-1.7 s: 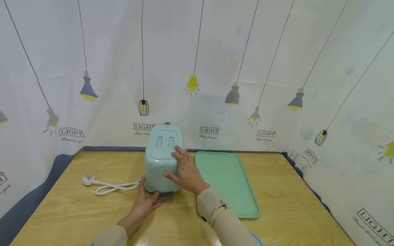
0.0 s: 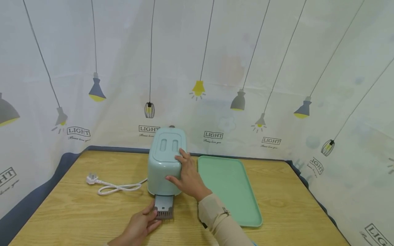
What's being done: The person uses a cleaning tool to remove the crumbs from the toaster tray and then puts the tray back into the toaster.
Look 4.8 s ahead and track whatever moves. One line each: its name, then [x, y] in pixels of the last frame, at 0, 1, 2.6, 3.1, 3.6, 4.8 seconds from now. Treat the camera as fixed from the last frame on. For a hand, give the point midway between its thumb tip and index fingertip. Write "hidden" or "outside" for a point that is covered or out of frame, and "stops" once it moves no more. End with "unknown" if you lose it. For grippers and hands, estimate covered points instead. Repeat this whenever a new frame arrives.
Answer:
metal crumb tray with gray handle: [164, 206] [161, 214] hidden hidden [179, 218] [201, 202]
left hand: [158, 201] [153, 216] unknown
right hand: [174, 164] [173, 165] [180, 163] [198, 168] [226, 173] [276, 235]

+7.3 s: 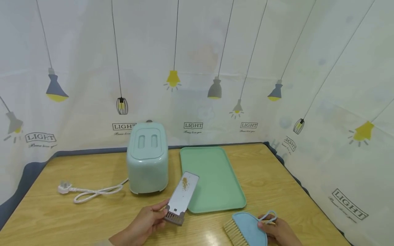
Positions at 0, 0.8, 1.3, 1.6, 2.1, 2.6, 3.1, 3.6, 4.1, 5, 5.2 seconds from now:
metal crumb tray with gray handle: [182, 197] [189, 190] [191, 190] [191, 193] [191, 190] [189, 196] stops
small blue hand brush: [247, 230] [243, 194] [223, 188] [211, 190] [204, 192] [205, 185] [206, 180] [207, 177] [208, 175] [217, 178] [218, 178]
left hand: [169, 202] [176, 194] [179, 193] [182, 194] [182, 195] [180, 198] [181, 201] stops
right hand: [254, 215] [250, 183] [227, 174] [217, 174] [210, 177] [209, 171] [211, 168] [210, 166] [211, 163] [218, 165] [220, 165]

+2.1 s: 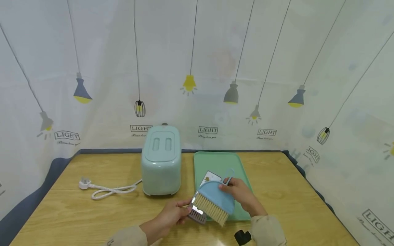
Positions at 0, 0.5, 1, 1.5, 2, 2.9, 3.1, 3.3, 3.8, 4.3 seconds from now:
metal crumb tray with gray handle: [203, 196] [200, 202] [201, 204] [202, 204] stops
small blue hand brush: [215, 200] [217, 194] [218, 189] [219, 185] [220, 183] [230, 187] [231, 187] [230, 189] [225, 197] [217, 203]
right hand: [222, 184] [222, 178] [224, 175] [223, 172] [224, 169] [231, 171] [233, 173] [234, 174] [229, 180] [223, 186]

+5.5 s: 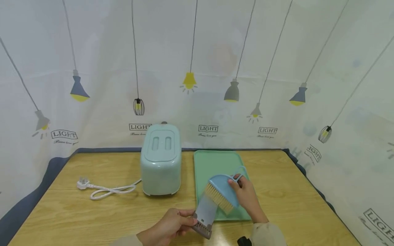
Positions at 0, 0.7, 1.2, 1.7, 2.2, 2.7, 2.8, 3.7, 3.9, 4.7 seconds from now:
metal crumb tray with gray handle: [207, 211] [205, 212] [206, 211] [204, 209] [203, 205] [206, 203] [205, 203] [208, 211] stops
small blue hand brush: [223, 191] [222, 188] [224, 187] [231, 191] [236, 195] [229, 202] [228, 203] [225, 202] [226, 199] [231, 192]
right hand: [229, 178] [229, 175] [230, 176] [235, 178] [242, 180] [235, 187] [234, 188] [233, 188] [234, 186] [236, 182]

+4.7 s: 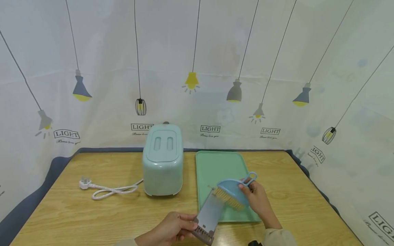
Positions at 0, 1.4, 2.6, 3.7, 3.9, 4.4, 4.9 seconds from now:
metal crumb tray with gray handle: [210, 215] [207, 206] [217, 201] [219, 198] [219, 200] [218, 215] [216, 216]
small blue hand brush: [233, 193] [243, 194] [240, 205] [232, 207] [232, 205] [233, 198] [233, 194]
left hand: [199, 217] [196, 210] [208, 204] [210, 207] [210, 209] [208, 212] [207, 217]
right hand: [239, 183] [247, 187] [247, 188] [238, 190] [238, 188] [239, 182] [239, 179]

